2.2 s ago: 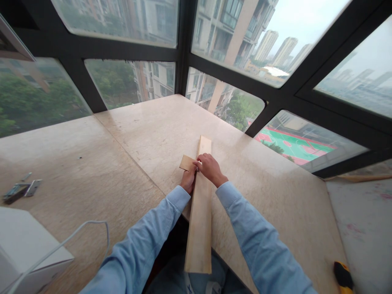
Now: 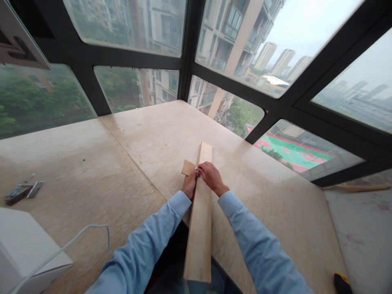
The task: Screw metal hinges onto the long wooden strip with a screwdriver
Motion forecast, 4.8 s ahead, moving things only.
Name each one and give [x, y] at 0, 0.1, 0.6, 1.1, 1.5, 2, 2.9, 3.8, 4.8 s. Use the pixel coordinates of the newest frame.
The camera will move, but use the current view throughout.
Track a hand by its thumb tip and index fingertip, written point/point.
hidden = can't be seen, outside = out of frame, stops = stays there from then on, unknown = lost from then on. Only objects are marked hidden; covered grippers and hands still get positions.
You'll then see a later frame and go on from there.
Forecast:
small metal screw: hidden hidden [201, 163] [189, 154] [181, 162] [181, 162] [181, 162] hidden hidden
left hand: [199, 171]/[200, 172] [199, 171]/[200, 172] [199, 172]/[200, 171] [199, 171]/[201, 172] [198, 170]/[201, 171] [195, 167]/[202, 167] [197, 170]/[197, 170] [196, 174]/[193, 171] [196, 172]/[191, 171]
right hand: [199, 169]/[198, 170] [200, 169]/[197, 170] [203, 162]/[200, 161] [193, 156]/[188, 155] [202, 164]/[205, 156] unknown

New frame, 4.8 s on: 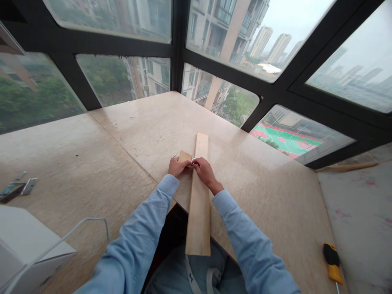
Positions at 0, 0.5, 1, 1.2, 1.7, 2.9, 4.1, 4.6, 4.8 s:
small square wooden piece: [185, 157] [185, 157] [185, 157] [185, 158] [185, 157] [181, 156] [162, 155] [158, 156] [158, 156]
left hand: [192, 161]/[188, 160] [192, 161]/[188, 160] [191, 160]/[188, 160] [191, 161]/[188, 160] [194, 161]/[189, 160] [186, 158]/[183, 157] [161, 153]/[154, 148] [185, 154]/[184, 161] [192, 162]/[191, 165]
right hand: [194, 164]/[191, 164] [194, 164]/[192, 165] [194, 164]/[191, 165] [196, 164]/[191, 164] [195, 165]/[191, 165] [203, 164]/[202, 160] [178, 158]/[174, 157] [202, 162]/[200, 160] [200, 165]/[198, 161]

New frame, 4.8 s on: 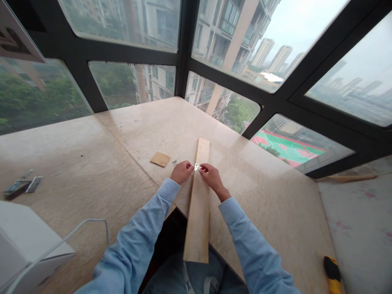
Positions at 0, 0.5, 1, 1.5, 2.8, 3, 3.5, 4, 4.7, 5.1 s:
long wooden strip: [200, 198] [200, 199] [200, 199] [201, 199] [201, 202] [202, 201] [201, 198] [201, 198] [199, 193] [201, 190]
yellow and black screwdriver: [333, 276] [333, 276] [333, 276] [333, 276] [333, 276] [333, 276] [333, 276] [333, 276] [333, 276] [341, 282]
left hand: [194, 166]/[192, 170] [195, 172]/[195, 172] [197, 174]/[199, 172] [199, 173]/[199, 170] [199, 171]/[198, 167] [200, 173]/[198, 172] [202, 174]/[200, 168] stops
right hand: [201, 170]/[199, 166] [197, 163]/[198, 165] [201, 165]/[196, 165] [200, 163]/[199, 165] [179, 159]/[175, 160] [182, 157]/[177, 156] [203, 168]/[200, 166] [201, 173]/[197, 170] [305, 253]/[301, 246] [327, 277]/[331, 278]

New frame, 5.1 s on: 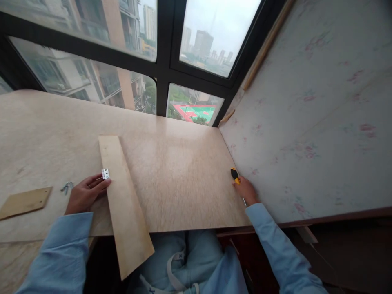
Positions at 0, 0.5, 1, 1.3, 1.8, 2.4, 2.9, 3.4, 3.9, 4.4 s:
yellow and black screwdriver: [237, 180] [206, 170] [129, 155] [109, 157] [111, 156] [111, 149] [105, 153] stops
right hand: [233, 183]/[235, 182] [207, 170]/[205, 170] [125, 160]/[133, 151] [107, 160]/[119, 150] [112, 158]/[122, 151] [110, 152]/[120, 148] [100, 157]/[115, 143] [99, 156]/[119, 137] [96, 157]/[121, 133] [98, 158]/[116, 139]

